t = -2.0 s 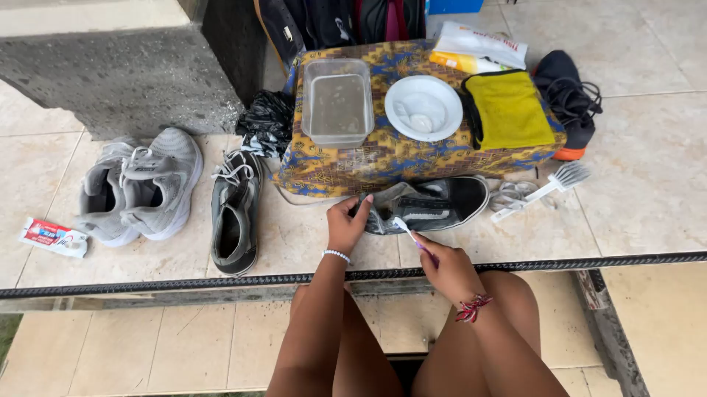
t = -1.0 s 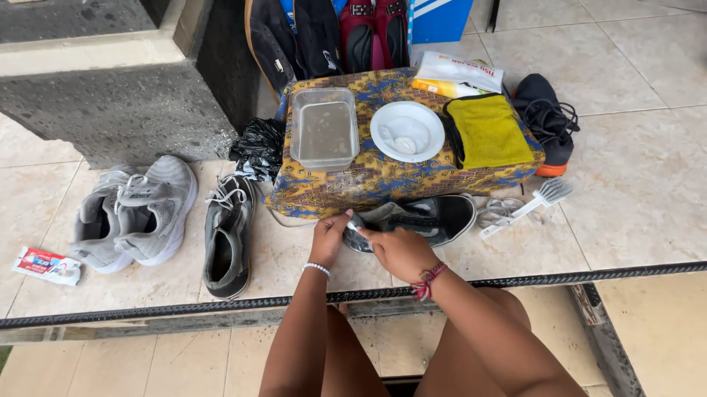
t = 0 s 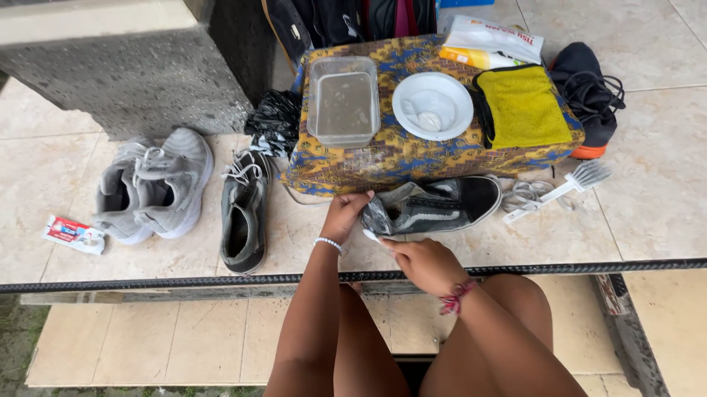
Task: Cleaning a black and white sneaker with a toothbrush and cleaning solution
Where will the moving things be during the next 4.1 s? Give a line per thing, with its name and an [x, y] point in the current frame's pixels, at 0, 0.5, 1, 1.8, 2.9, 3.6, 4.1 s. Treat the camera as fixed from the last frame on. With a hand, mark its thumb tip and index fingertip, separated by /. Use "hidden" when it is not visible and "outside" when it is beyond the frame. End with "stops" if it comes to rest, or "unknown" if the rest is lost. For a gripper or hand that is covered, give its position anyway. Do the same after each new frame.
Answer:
purple and white toothbrush: [384, 244] [394, 235] [404, 229] [394, 223] [404, 225] [390, 225] [398, 229]
right hand: [401, 255]/[382, 244] [409, 247]/[392, 231] [417, 240]/[399, 225] [406, 234]/[387, 217] [421, 234]/[406, 222] [406, 231]/[390, 225] [415, 237]/[397, 226]

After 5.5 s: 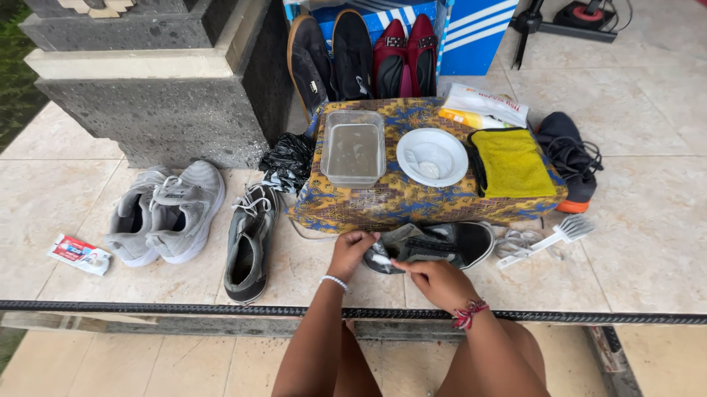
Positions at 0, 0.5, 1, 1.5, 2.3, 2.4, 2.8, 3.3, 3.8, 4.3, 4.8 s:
purple and white toothbrush: [394, 265] [402, 266] [424, 247] [398, 256] [413, 268] [416, 265] [403, 265] [401, 269] [406, 265] [405, 259] [392, 270]
right hand: [415, 276]/[395, 267] [419, 277]/[401, 270] [432, 259]/[416, 249] [407, 263]/[389, 253] [422, 278]/[419, 270] [425, 276]/[424, 269] [410, 273]/[407, 265] [409, 277]/[408, 272] [415, 272]/[414, 267] [414, 269]/[411, 262] [400, 278]/[399, 275]

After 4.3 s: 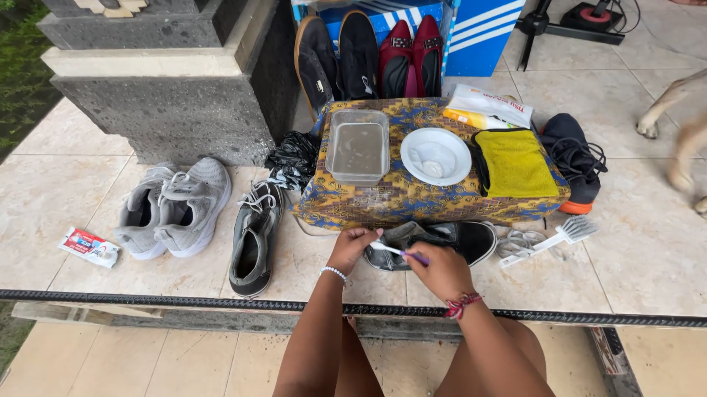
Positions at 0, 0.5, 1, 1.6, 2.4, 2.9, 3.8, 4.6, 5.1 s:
purple and white toothbrush: [402, 254] [388, 265] [401, 252] [393, 260] [402, 262] [415, 258] [394, 263] [401, 268] [404, 275]
right hand: [410, 264]/[408, 257] [397, 272]/[396, 270] [411, 262]/[411, 257] [402, 267]/[400, 262] [411, 271]/[411, 268] [423, 268]/[421, 262] [400, 271]/[398, 266] [408, 274]/[408, 273] [413, 281]/[413, 280]

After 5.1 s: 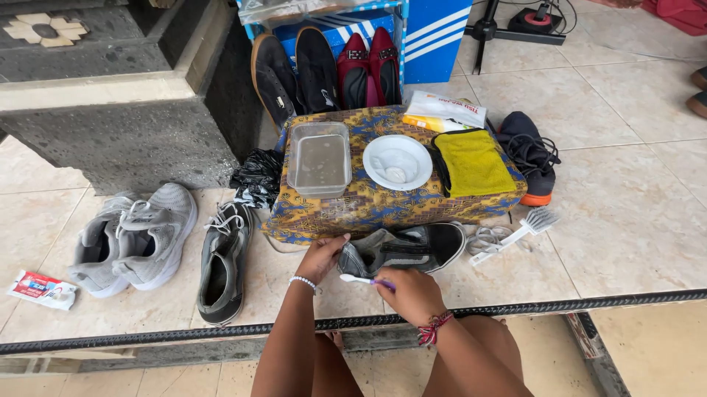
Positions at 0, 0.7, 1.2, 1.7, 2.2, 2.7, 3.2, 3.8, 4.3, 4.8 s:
purple and white toothbrush: [371, 282] [367, 286] [395, 262] [390, 265] [386, 269] [379, 267] [371, 265] [388, 253] [372, 260] [373, 259]
left hand: [347, 239]/[344, 247] [348, 240]/[344, 251] [347, 245]/[347, 256] [367, 286]/[346, 243] [365, 290]/[355, 253] [362, 289]/[353, 256] [362, 288]/[353, 260] [358, 282]/[346, 254] [357, 284]/[357, 273] [363, 285]/[359, 261]
right hand: [380, 288]/[380, 287] [374, 290]/[376, 290] [403, 272]/[401, 266] [400, 282]/[387, 260] [396, 286]/[385, 266] [386, 283]/[376, 262] [382, 281]/[369, 262] [397, 269]/[388, 246] [383, 277]/[373, 268] [386, 278]/[371, 262]

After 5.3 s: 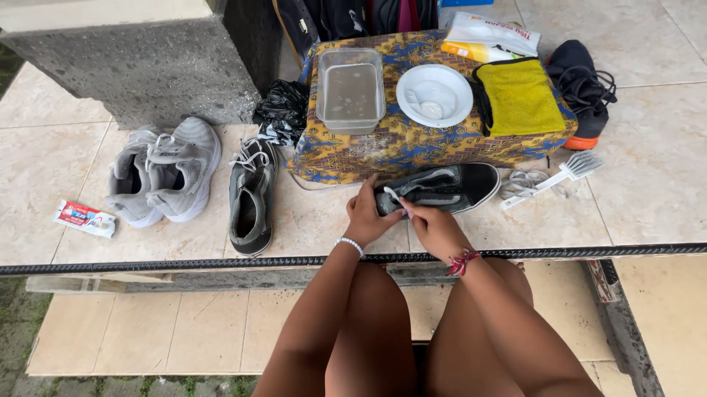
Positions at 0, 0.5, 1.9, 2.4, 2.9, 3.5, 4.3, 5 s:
black and white sneaker without laces: [437, 190] [438, 189] [447, 190] [446, 187] [445, 190] [448, 186] [441, 174] [446, 177]
purple and white toothbrush: [401, 202] [416, 188] [456, 179] [430, 198] [429, 195] [455, 140] [460, 117] [462, 115]
left hand: [402, 213]/[377, 176] [405, 232]/[374, 179] [404, 219]/[402, 206] [406, 214]/[402, 204] [405, 222]/[395, 184] [415, 214]/[389, 179] [413, 198]/[389, 171] [416, 203]/[392, 167]
right hand: [415, 220]/[399, 205] [426, 203]/[415, 191] [461, 195]/[455, 172] [441, 216]/[431, 202] [437, 211]/[427, 191] [466, 157]/[457, 136] [472, 137]/[466, 124] [476, 133]/[470, 122]

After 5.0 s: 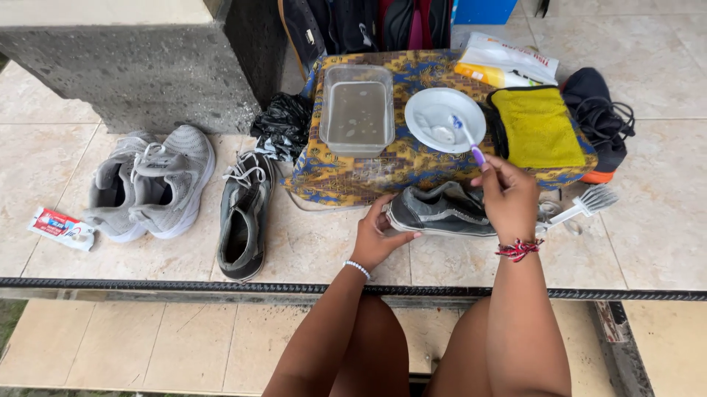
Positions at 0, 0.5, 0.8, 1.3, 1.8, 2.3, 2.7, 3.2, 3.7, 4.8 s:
black and white sneaker without laces: [453, 211] [452, 213] [452, 214] [452, 215] [461, 216] [468, 214] [465, 215] [459, 208] [457, 213] [465, 215]
purple and white toothbrush: [474, 148] [473, 167] [460, 176] [457, 189] [463, 202] [440, 207] [449, 206] [446, 203] stops
right hand: [489, 169]/[483, 155] [487, 183]/[475, 174] [470, 191]/[469, 181] [459, 194]/[462, 191] [463, 191]/[467, 190] [416, 208]/[438, 205] [433, 203]/[453, 206] [434, 200]/[451, 204] [436, 188]/[456, 198] [438, 186]/[453, 196]

